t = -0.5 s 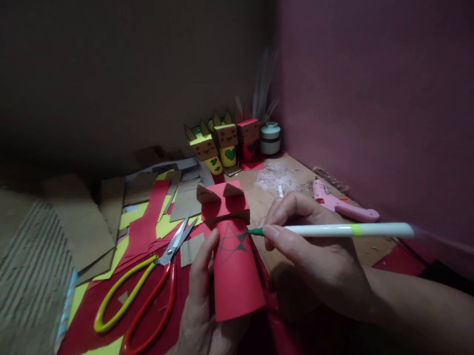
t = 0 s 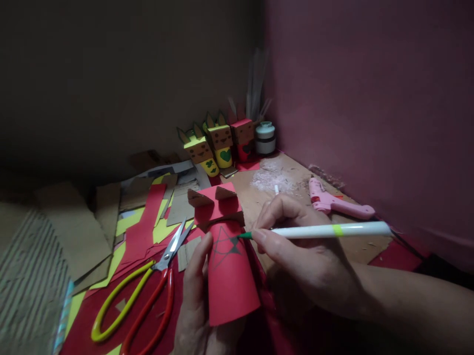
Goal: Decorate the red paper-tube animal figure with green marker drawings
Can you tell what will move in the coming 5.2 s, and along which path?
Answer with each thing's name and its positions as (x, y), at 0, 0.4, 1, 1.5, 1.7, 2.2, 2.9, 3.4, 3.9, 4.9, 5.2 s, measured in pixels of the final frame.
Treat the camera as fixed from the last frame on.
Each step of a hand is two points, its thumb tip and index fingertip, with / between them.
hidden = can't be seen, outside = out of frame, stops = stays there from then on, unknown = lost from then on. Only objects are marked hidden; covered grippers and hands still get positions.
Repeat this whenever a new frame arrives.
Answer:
white marker with green tip: (316, 232) (314, 234) (319, 231) (317, 229) (315, 229) (321, 229) (317, 240) (316, 245) (319, 247) (319, 246) (313, 247)
left hand: (239, 287)/(202, 236) (245, 289)/(208, 236) (246, 289)/(206, 236) (242, 287)/(204, 237) (242, 288)/(207, 236) (244, 289)/(207, 236) (244, 287)/(210, 237) stops
right hand: (248, 234)/(263, 242) (248, 237)/(262, 244) (251, 233)/(265, 242) (254, 234)/(265, 240) (253, 235)/(265, 240) (253, 234)/(268, 240) (249, 240)/(264, 247) (248, 243)/(256, 247) (249, 246)/(260, 253) (250, 247)/(259, 253) (244, 243)/(254, 248)

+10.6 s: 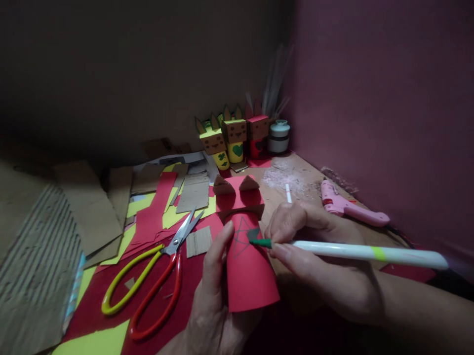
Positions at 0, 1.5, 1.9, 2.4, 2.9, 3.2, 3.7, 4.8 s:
white marker with green tip: (349, 251) (346, 257) (348, 260) (344, 257) (344, 255) (343, 259) (352, 255) (354, 253)
right hand: (270, 245)/(284, 253) (267, 246)/(280, 254) (267, 248)/(280, 255) (267, 245)/(276, 252) (268, 243)/(277, 250) (267, 246)/(275, 254) (273, 238)/(285, 247) (271, 232)/(283, 240)

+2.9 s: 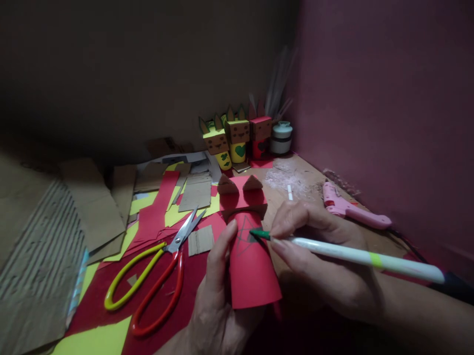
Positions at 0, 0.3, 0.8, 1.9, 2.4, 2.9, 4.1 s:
white marker with green tip: (347, 254) (345, 259) (355, 254) (357, 253) (347, 253) (352, 250) (351, 255)
right hand: (271, 242)/(280, 249) (269, 245)/(278, 253) (275, 237)/(288, 246) (274, 231)/(286, 239) (271, 235)/(280, 245) (274, 233)/(287, 244) (272, 236)/(283, 246)

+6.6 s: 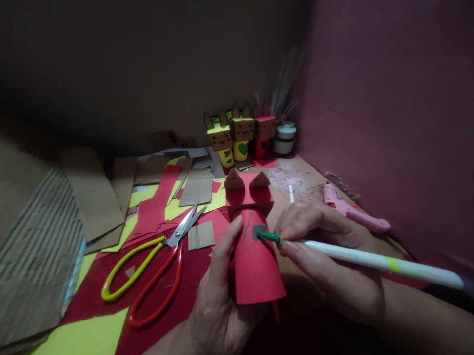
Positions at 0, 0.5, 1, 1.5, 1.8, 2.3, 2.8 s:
red paper-tube animal figure: (255, 239) (255, 238) (255, 238) (255, 238) (253, 237) (227, 196) (149, 139)
white marker with green tip: (361, 258) (360, 260) (361, 252) (362, 246) (356, 241) (355, 216) (328, 148)
left hand: (263, 281)/(238, 220) (265, 281)/(239, 220) (265, 282)/(238, 219) (268, 284)/(240, 220) (269, 287)/(228, 216) (246, 227)/(206, 179) (211, 183)/(111, 131)
right hand: (281, 242)/(291, 249) (279, 245)/(290, 254) (281, 242)/(291, 249) (283, 234)/(293, 239) (301, 243)/(297, 241) (294, 231)/(298, 224) (251, 159)/(259, 155)

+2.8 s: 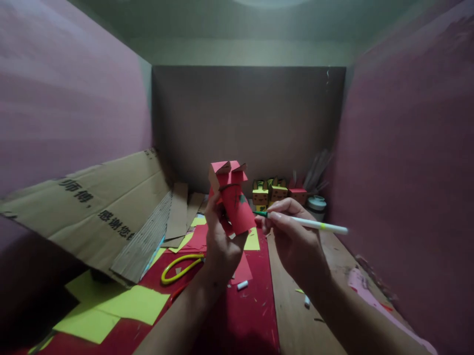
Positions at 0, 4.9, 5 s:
red paper-tube animal figure: (233, 197) hidden (242, 216)
white marker with green tip: (302, 222) (277, 273) (274, 274)
right hand: (270, 217)/(273, 217) (250, 248)/(250, 248) (248, 250)/(247, 249)

